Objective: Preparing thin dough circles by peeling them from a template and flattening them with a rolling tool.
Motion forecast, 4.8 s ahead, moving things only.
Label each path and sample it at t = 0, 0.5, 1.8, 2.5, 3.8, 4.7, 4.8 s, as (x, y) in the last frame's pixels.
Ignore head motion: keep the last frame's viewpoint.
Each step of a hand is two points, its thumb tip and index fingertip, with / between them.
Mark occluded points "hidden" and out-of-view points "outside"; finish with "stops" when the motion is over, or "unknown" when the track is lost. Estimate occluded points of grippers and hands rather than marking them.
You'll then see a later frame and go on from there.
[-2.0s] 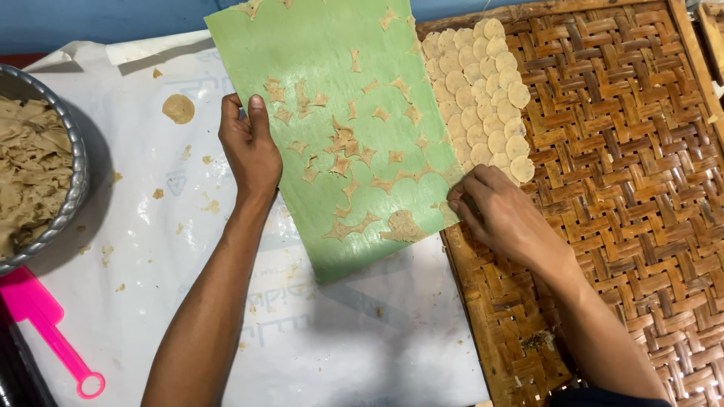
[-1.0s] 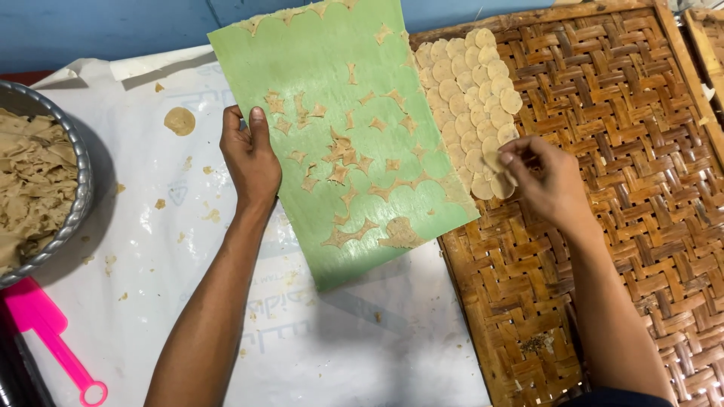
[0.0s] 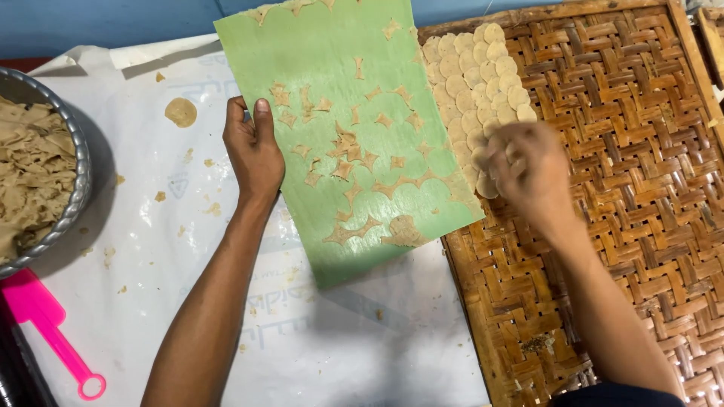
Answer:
green plastic sheet: (343, 133) (345, 135) (369, 147) stops
thin dough circle: (404, 228) (399, 234) (329, 106) (345, 112) (481, 180) (528, 134) (529, 134)
left hand: (256, 103)/(264, 107) (257, 105)/(264, 110) (324, 132)/(316, 126) (312, 126)/(311, 131) (314, 125)/(319, 133) (310, 123)/(317, 127) (307, 122)/(313, 120)
right hand: (492, 147)/(491, 135) (405, 227)/(406, 225) (347, 109)/(347, 104) (365, 107)/(364, 101) (485, 182)/(483, 172) (542, 126)/(544, 120) (540, 129)/(543, 118)

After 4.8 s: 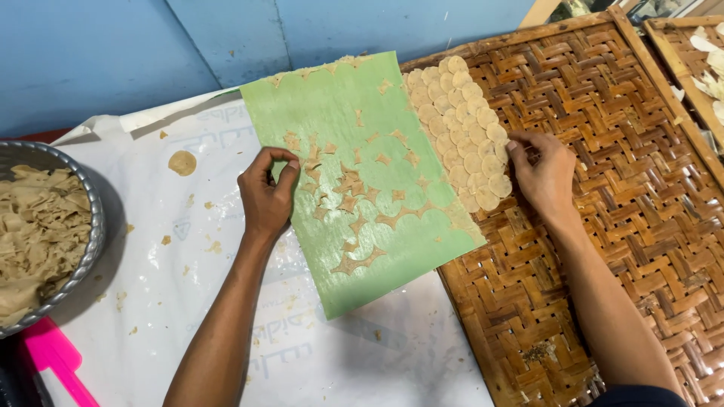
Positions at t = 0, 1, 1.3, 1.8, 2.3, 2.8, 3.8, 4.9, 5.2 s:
green plastic sheet: (359, 181) (355, 180) (354, 182) (311, 218) (265, 345) (251, 259) (260, 242) (266, 255) (299, 261)
small white plastic cutter cup: hidden hidden hidden hidden (316, 131) (307, 172) (377, 313) (348, 257) (387, 258)
left hand: (292, 164)/(298, 160) (270, 162)/(252, 127) (262, 160)/(261, 137) (168, 204)/(171, 178) (114, 386)/(129, 361) (119, 275)/(72, 260) (268, 368)/(291, 359) (289, 379)/(308, 364) (308, 398)/(326, 384)
right hand: (512, 146)/(513, 136) (460, 229)/(462, 223) (453, 238)/(459, 230) (381, 268)/(384, 255) (321, 146)/(308, 117) (299, 181)/(304, 148) (370, 326)/(379, 284) (337, 269)/(352, 239) (380, 264)/(390, 231)

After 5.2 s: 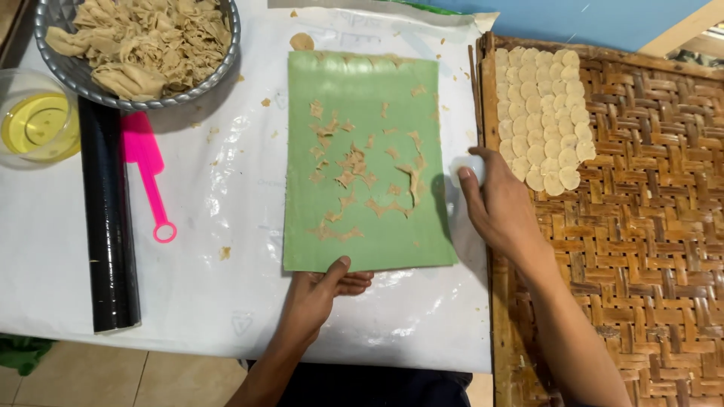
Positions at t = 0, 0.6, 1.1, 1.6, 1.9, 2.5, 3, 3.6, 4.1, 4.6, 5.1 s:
green plastic sheet: (366, 162) (379, 178) (376, 175) (382, 179) (382, 179) (381, 182) (380, 178) (387, 182) (382, 180) (392, 203) (399, 207)
small white plastic cutter cup: (467, 171) (437, 180) (436, 210) (438, 222) (431, 244) (396, 235) (359, 202) (346, 143) (385, 203) (429, 202) (436, 180)
bunch of dough scraps: (353, 165) (353, 165) (353, 165) (353, 165) (353, 165) (353, 165) (374, 174) (406, 164) (384, 175) (387, 197) (387, 197)
left hand: (345, 262)/(358, 262) (322, 268)/(312, 247) (317, 268)/(307, 236) (326, 268)/(314, 238) (326, 271)/(313, 242) (327, 274)/(316, 242) (329, 274)/(313, 241) (338, 278)/(321, 247) (330, 278)/(315, 247) (329, 300)/(310, 257) (329, 279)/(319, 247)
right hand: (465, 168)/(477, 152) (425, 185)/(447, 156) (423, 218)/(439, 193) (432, 233)/(443, 200) (418, 254)/(433, 225) (388, 246)/(399, 215) (342, 208)/(366, 199) (332, 149)/(355, 142) (381, 217)/(393, 184) (423, 206)/(440, 181) (429, 187)/(443, 162)

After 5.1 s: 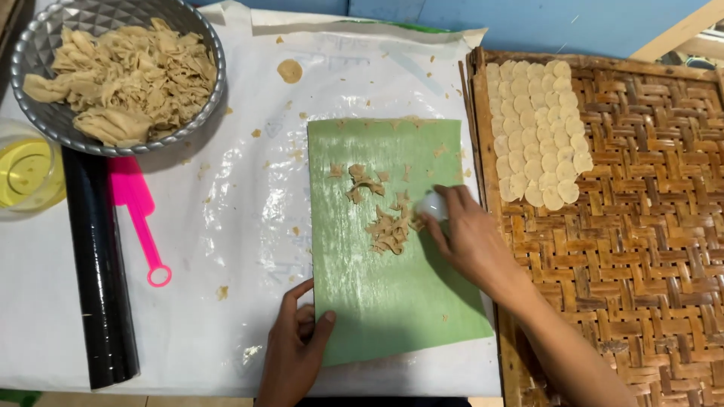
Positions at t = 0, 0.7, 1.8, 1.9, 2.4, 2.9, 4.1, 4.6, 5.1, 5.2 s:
small white plastic cutter cup: (432, 207) (421, 171) (377, 134) (362, 125) (411, 160) (428, 163) (415, 193) (490, 185) (554, 233) (550, 226)
left hand: (329, 318)/(317, 284) (330, 304)/(303, 252) (327, 308)/(304, 253) (327, 307)/(305, 252) (330, 307)/(306, 253) (331, 308)/(307, 254) (326, 308)/(302, 256) (311, 300)/(293, 258) (319, 299)/(311, 263) (320, 299)/(311, 263)
right hand: (425, 216)/(438, 189) (419, 184)/(422, 154) (372, 144)/(376, 113) (350, 138)/(359, 108) (407, 176)/(407, 144) (422, 174)/(428, 144) (413, 207)/(415, 175) (481, 195)/(498, 167) (531, 231)/(564, 203) (475, 247)/(495, 215)

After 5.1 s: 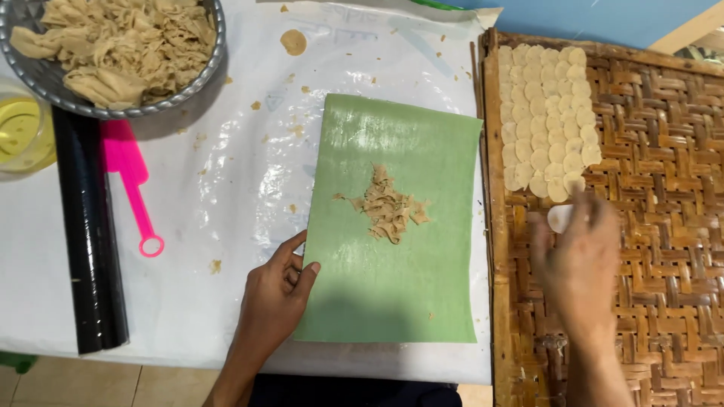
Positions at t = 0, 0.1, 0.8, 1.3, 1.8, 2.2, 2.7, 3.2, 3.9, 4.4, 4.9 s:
black rolling pin: (89, 230) (89, 230) (89, 230) (89, 230) (89, 230) (89, 230) (89, 230) (89, 230) (102, 212) (160, 227) (313, 184)
bunch of dough scraps: (387, 207) (387, 207) (352, 181) (349, 182) (352, 182) (348, 183) (338, 175) (347, 169) (341, 166) (333, 163) (342, 163)
left hand: (315, 271)/(309, 234) (316, 271)/(309, 235) (322, 275)/(310, 240) (321, 279)/(309, 242) (326, 278)/(313, 240) (323, 280)/(310, 241) (272, 269)/(251, 237) (136, 256)/(82, 236) (126, 269)/(78, 249) (190, 307)/(152, 276) (272, 239)/(259, 202)
right hand: (538, 214)/(576, 186) (478, 228)/(502, 196) (358, 202)/(362, 158) (373, 223)/(381, 192) (378, 184)/(373, 170) (362, 183)/(358, 167) (332, 177)/(336, 165) (359, 210)/(368, 160) (349, 194)/(350, 178) (340, 184)/(348, 169) (390, 128)/(375, 109)

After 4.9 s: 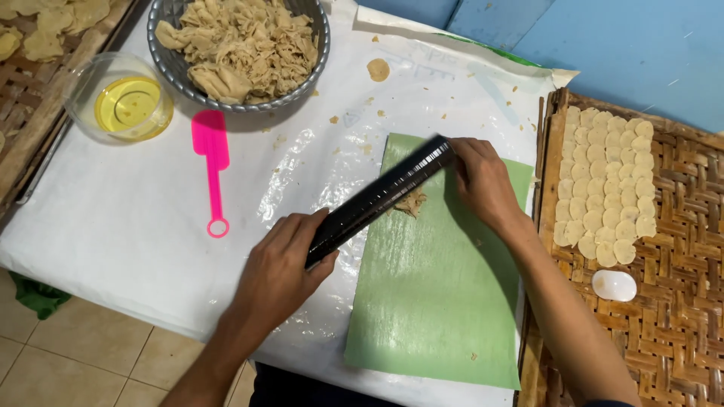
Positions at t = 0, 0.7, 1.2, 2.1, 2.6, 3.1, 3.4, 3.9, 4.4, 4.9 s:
black rolling pin: (373, 203) (398, 184) (396, 168) (396, 198) (401, 193) (398, 209) (393, 232) (406, 208) (405, 180) (406, 162)
left hand: (328, 249)/(326, 212) (394, 196)/(388, 151) (400, 161)/(380, 121) (394, 214)/(380, 164) (399, 205)/(380, 154) (394, 196)/(378, 151) (374, 254)/(376, 210) (382, 212)/(391, 185) (402, 155)/(381, 112) (403, 121)/(382, 78)
right hand: (455, 166)/(445, 144) (440, 175)/(452, 140) (441, 142)/(450, 113) (430, 210)/(444, 170) (430, 206)/(450, 162) (445, 182)/(459, 152) (435, 253)/(459, 206) (426, 220)/(441, 183) (431, 159)/(446, 120) (438, 119)/(454, 87)

